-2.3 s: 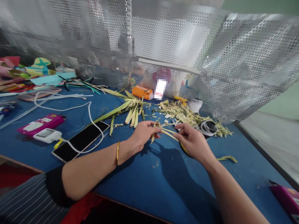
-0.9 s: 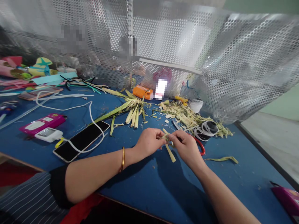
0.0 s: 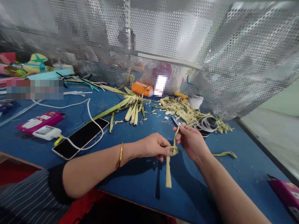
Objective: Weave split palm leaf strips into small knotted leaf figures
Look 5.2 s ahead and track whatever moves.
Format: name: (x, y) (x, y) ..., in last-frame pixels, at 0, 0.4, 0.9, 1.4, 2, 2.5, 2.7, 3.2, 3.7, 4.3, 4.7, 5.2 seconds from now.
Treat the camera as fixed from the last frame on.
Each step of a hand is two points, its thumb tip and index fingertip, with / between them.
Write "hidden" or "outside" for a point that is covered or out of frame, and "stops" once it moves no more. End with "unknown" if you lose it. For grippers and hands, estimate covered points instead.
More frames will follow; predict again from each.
knotted pale green palm leaf strip: (172, 151) (170, 149) (162, 132) (162, 132) (162, 130) (162, 127) (162, 128) (163, 128) (163, 127) (163, 129) (166, 138) (168, 139)
left hand: (179, 158)/(172, 158) (177, 153)/(171, 158) (166, 127)/(165, 133) (165, 128)/(162, 133) (166, 132)/(165, 134) (167, 131)/(164, 133) (166, 129)/(165, 131) (165, 130)/(164, 128) (169, 133)/(166, 130) (167, 130)/(163, 130) (172, 132)/(167, 140) (173, 137)/(166, 143)
right hand: (177, 124)/(177, 130) (176, 124)/(176, 129) (167, 135)/(171, 141) (172, 135)/(173, 142) (160, 143)/(156, 142) (163, 138)/(162, 143) (161, 144)/(158, 149) (157, 150)/(154, 154) (169, 133)/(169, 137) (167, 132)/(170, 142) (168, 129)/(170, 136) (173, 126)/(174, 135)

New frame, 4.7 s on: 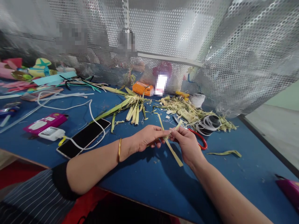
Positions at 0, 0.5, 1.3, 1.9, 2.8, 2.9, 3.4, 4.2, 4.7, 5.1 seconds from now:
knotted pale green palm leaf strip: (167, 137) (169, 138) (173, 148) (166, 132) (163, 129) (166, 131) (167, 130) (168, 131) (167, 131) (166, 129)
left hand: (173, 131)/(169, 139) (174, 136)/(167, 142) (179, 150)/(178, 159) (170, 123)/(171, 137) (166, 121)/(164, 133) (170, 126)/(164, 135) (170, 128)/(165, 134) (174, 130)/(165, 138) (169, 129)/(167, 136) (169, 124)/(170, 132)
right hand: (169, 128)/(171, 135) (174, 125)/(175, 134) (172, 130)/(175, 137) (182, 119)/(180, 133) (169, 137)/(170, 128) (170, 133)/(171, 131) (180, 126)/(178, 131) (183, 123)/(181, 131) (180, 124)/(177, 131) (183, 122)/(179, 129)

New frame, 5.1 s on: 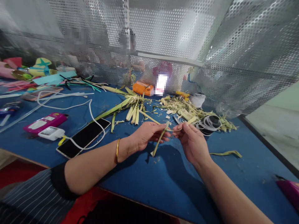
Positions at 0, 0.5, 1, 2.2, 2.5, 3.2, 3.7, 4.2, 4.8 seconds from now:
knotted pale green palm leaf strip: (166, 129) (165, 127) (165, 127) (166, 130) (165, 128) (165, 128) (169, 134) (169, 135) (164, 130)
left hand: (169, 124)/(170, 132) (169, 129)/(169, 129) (168, 130)/(169, 127) (171, 131)/(168, 135) (169, 125)/(170, 132) (168, 127)/(165, 128) (173, 134)/(172, 137) (171, 133)/(171, 137) (168, 135)/(166, 139)
right hand: (183, 122)/(179, 129) (162, 135)/(163, 144) (163, 137)/(167, 147) (180, 125)/(177, 129) (181, 123)/(178, 128) (174, 127)/(172, 134) (171, 130)/(172, 136) (182, 125)/(180, 132) (160, 121)/(164, 126)

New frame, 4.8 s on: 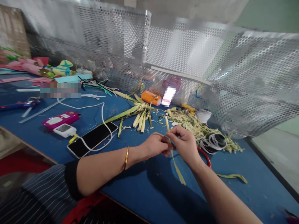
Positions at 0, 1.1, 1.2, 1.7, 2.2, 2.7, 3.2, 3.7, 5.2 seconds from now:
knotted pale green palm leaf strip: (171, 142) (166, 133) (167, 130) (171, 131) (165, 132) (163, 131) (166, 129) (169, 132) (170, 147)
left hand: (174, 148)/(172, 152) (169, 132)/(168, 132) (168, 130)/(170, 130) (173, 130)/(174, 134) (170, 132)/(172, 133) (167, 130)/(167, 133) (169, 127)/(168, 130) (170, 131)/(174, 133) (172, 147)/(172, 156)
right hand: (168, 132)/(171, 138) (171, 139)/(173, 147) (174, 135)/(175, 143) (181, 132)/(174, 133) (176, 133)/(176, 136) (175, 135)/(176, 141) (180, 130)/(177, 128) (171, 135)/(167, 137) (169, 134)/(173, 142)

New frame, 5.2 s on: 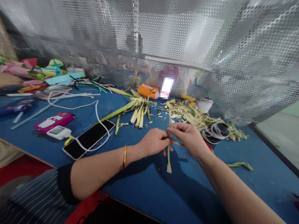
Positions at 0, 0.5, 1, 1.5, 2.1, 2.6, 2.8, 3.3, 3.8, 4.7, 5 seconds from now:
knotted pale green palm leaf strip: (169, 141) (161, 129) (163, 125) (160, 126) (164, 129) (163, 127) (161, 127) (167, 127) stops
left hand: (172, 141)/(173, 150) (164, 127)/(163, 130) (164, 125)/(168, 127) (168, 128)/(169, 127) (169, 127)/(170, 130) (164, 125)/(165, 125) (162, 125)/(161, 124) (168, 130)/(170, 130) (170, 133)/(172, 130) (166, 129)/(162, 125) (166, 130)/(163, 126)
right hand: (167, 128)/(173, 136) (165, 137)/(163, 142) (167, 135)/(163, 135) (160, 141)/(154, 138) (172, 126)/(171, 130) (168, 127)/(169, 133) (169, 133)/(161, 131) (172, 127)/(171, 130) (170, 127)/(174, 134) (171, 125)/(172, 134) (169, 132)/(172, 140)

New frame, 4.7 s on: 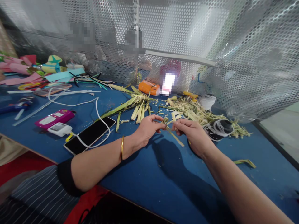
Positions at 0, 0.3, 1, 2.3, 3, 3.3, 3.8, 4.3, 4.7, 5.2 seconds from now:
knotted pale green palm leaf strip: (167, 126) (168, 125) (166, 125) (168, 131) (175, 145) (175, 141) (173, 134) (165, 121) (163, 122) (165, 124)
left hand: (167, 126)/(163, 121) (167, 126)/(164, 123) (165, 127)/(163, 123) (168, 134)/(167, 129) (175, 148)/(176, 152) (175, 144)/(177, 147) (178, 139)/(176, 143) (168, 123)/(166, 128) (171, 125)/(165, 128) (170, 125)/(168, 126)
right hand: (172, 122)/(173, 131) (169, 129)/(173, 137) (173, 122)/(172, 125) (170, 129)/(170, 128) (173, 125)/(177, 129) (179, 119)/(182, 124) (180, 117)/(181, 117) (171, 130)/(175, 139) (163, 135)/(159, 132) (165, 137)/(162, 142)

